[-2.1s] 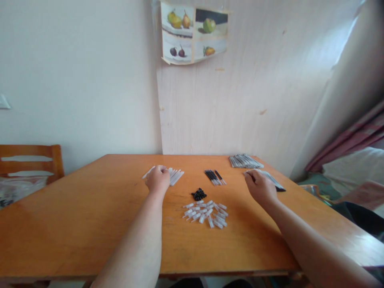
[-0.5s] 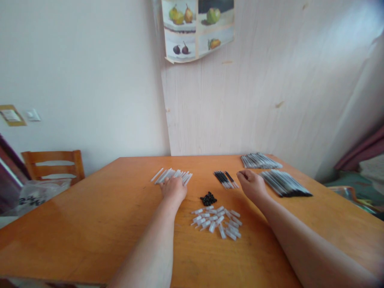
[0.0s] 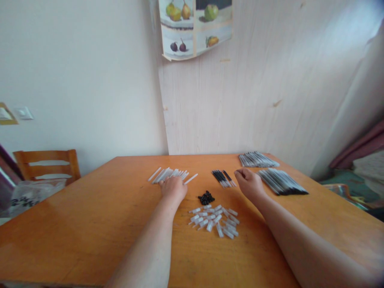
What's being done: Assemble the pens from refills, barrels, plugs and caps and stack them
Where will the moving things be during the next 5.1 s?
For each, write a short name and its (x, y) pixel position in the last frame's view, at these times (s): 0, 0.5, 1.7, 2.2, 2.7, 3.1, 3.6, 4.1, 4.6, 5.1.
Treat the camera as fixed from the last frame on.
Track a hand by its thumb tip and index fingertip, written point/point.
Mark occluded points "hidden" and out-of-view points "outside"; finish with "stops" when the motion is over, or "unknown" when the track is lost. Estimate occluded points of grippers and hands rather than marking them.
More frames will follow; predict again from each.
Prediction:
translucent pen barrel: (190, 179) (185, 167) (181, 166) (182, 167) (181, 166) (182, 167) (182, 167) (183, 166) (185, 166) (188, 168)
black ink refill: (229, 178) (229, 178) (229, 178) (229, 178) (233, 179) (233, 178) (235, 179) (237, 179) (239, 179) (241, 178)
left hand: (182, 184)/(182, 186) (184, 172)/(187, 172) (185, 168)/(185, 163) stops

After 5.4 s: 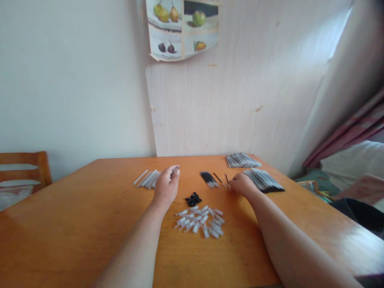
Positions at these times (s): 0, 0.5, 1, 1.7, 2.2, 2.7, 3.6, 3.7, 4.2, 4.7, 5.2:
translucent pen barrel: (175, 170) (177, 172) (182, 178) (180, 176) (182, 179) (183, 180) (188, 186) (188, 186) (190, 184) (186, 180) (179, 177)
black ink refill: (228, 182) (227, 181) (207, 173) (196, 170) (201, 174) (203, 177) (204, 181) (204, 180) hidden hidden hidden
left hand: (178, 172)/(178, 167) (181, 173)/(181, 169) (191, 178)/(189, 176) (187, 177)/(188, 177) (184, 181)/(190, 179) (182, 183)/(189, 180) (189, 188)/(194, 186) (190, 188)/(195, 186) (190, 188)/(196, 185) (187, 184)/(191, 180) (182, 181)/(183, 175)
right hand: (232, 183)/(234, 187) (232, 184)/(234, 185) (214, 181)/(217, 185) (208, 176)/(209, 177) (218, 174)/(219, 171) (217, 176)/(218, 173) (217, 175)/(219, 172) (215, 175)/(218, 173) (213, 175)/(214, 179) (217, 200)/(215, 199) (210, 198)/(206, 197)

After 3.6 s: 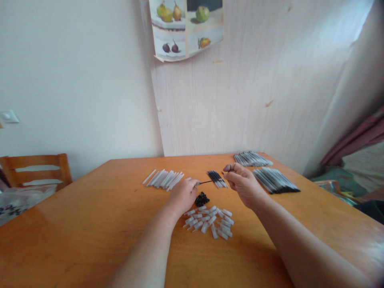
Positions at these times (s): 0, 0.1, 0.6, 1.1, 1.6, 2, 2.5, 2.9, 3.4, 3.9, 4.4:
translucent pen barrel: (196, 186) (196, 186) (197, 184) (193, 179) (186, 176) (186, 177) (188, 177) (195, 181) (205, 188) (206, 189) (206, 191)
small black end plug: hidden hidden hidden hidden hidden hidden (209, 198) (213, 186) (212, 185) (212, 187) (212, 189)
left hand: (196, 187)/(202, 185) (197, 187)/(202, 186) (198, 188)/(203, 185) (194, 183)/(199, 180) (189, 180)/(190, 175) (190, 181)/(190, 176) (191, 181)/(191, 178) (197, 181)/(196, 187) (208, 189)/(210, 193) stops
right hand: (224, 175)/(226, 172) (223, 175)/(226, 172) (221, 174)/(222, 178) (226, 201)/(224, 199) (218, 198)/(213, 196) (214, 201)/(210, 198) (214, 201)/(209, 199) (216, 189)/(214, 191) (216, 188)/(214, 188) (217, 190)/(215, 190) (218, 192)/(215, 192)

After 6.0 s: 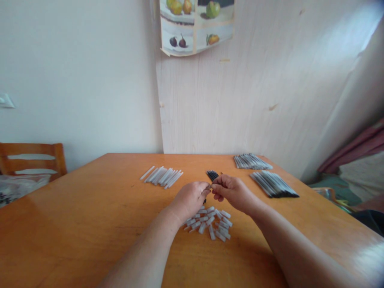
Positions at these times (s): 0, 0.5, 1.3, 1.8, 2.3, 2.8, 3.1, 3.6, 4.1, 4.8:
translucent pen barrel: (206, 189) (208, 188) (208, 188) (208, 187) (210, 187) (209, 184) (210, 183) (211, 182) (211, 184) (201, 175)
small black end plug: (211, 186) (213, 186) hidden hidden hidden hidden hidden (221, 176) (222, 177) (208, 165)
left hand: (210, 191)/(211, 195) (211, 191)/(214, 195) (210, 191)/(212, 193) (211, 191)/(213, 194) (210, 191)/(214, 193) (210, 186)/(212, 187) (208, 188)/(208, 192) (208, 187)/(207, 194) (209, 190)/(210, 193) (201, 181)/(203, 181)
right hand: (213, 187)/(214, 190) (214, 180)/(216, 193) (212, 183)/(216, 191) (213, 183)/(217, 192) (216, 180)/(218, 191) (218, 179)/(219, 187) (220, 177)/(222, 185) (221, 174)/(222, 182) (222, 174)/(223, 182) (228, 207)/(228, 205)

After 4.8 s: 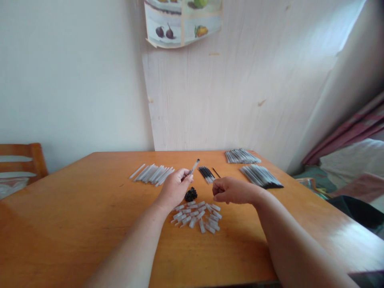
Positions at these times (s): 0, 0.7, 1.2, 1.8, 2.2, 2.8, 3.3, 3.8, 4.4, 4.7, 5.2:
translucent pen barrel: (191, 171) (186, 167) (182, 168) (180, 167) (183, 170) (184, 170) (183, 171) (184, 172) (184, 172) (183, 171) (185, 168)
small black end plug: (198, 161) (191, 155) (176, 153) (168, 155) (171, 156) (171, 159) (170, 161) (170, 163) (170, 163) (169, 161) (173, 155)
translucent pen cap: (216, 207) (215, 202) (211, 188) (198, 187) (197, 186) (198, 182) stops
left hand: (192, 177)/(193, 177) (189, 172)/(189, 172) (187, 168)/(186, 170) (186, 167)/(183, 168) (188, 168)/(186, 169) (189, 169)/(186, 171) (189, 169)/(186, 173) (189, 169)/(186, 173) (190, 169)/(187, 174) (189, 169)/(186, 173) (191, 168)/(189, 168)
right hand: (218, 200)/(218, 199) (221, 204)/(220, 203) (212, 191)/(214, 191) (199, 188)/(199, 191) (199, 188)/(199, 189) (198, 184)/(199, 186) stops

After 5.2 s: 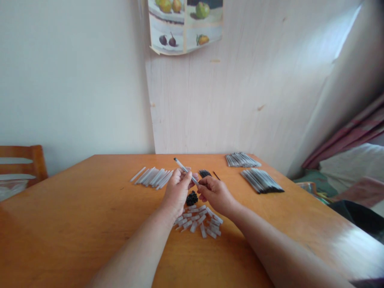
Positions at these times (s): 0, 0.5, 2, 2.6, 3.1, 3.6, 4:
translucent pen barrel: (187, 172) (189, 173) (205, 172) (252, 163) (265, 174) stops
translucent pen cap: (197, 184) (197, 187) (192, 166) (239, 160) hidden hidden hidden
left hand: (193, 172)/(190, 172) (194, 174)/(193, 172) (188, 177)/(185, 167) (183, 174)/(180, 167) stops
right hand: (199, 187)/(199, 189) (201, 186)/(202, 189) (217, 177)/(218, 181) (259, 166)/(259, 170) (271, 180)/(271, 184) (269, 185)/(269, 187) (269, 187)/(269, 188)

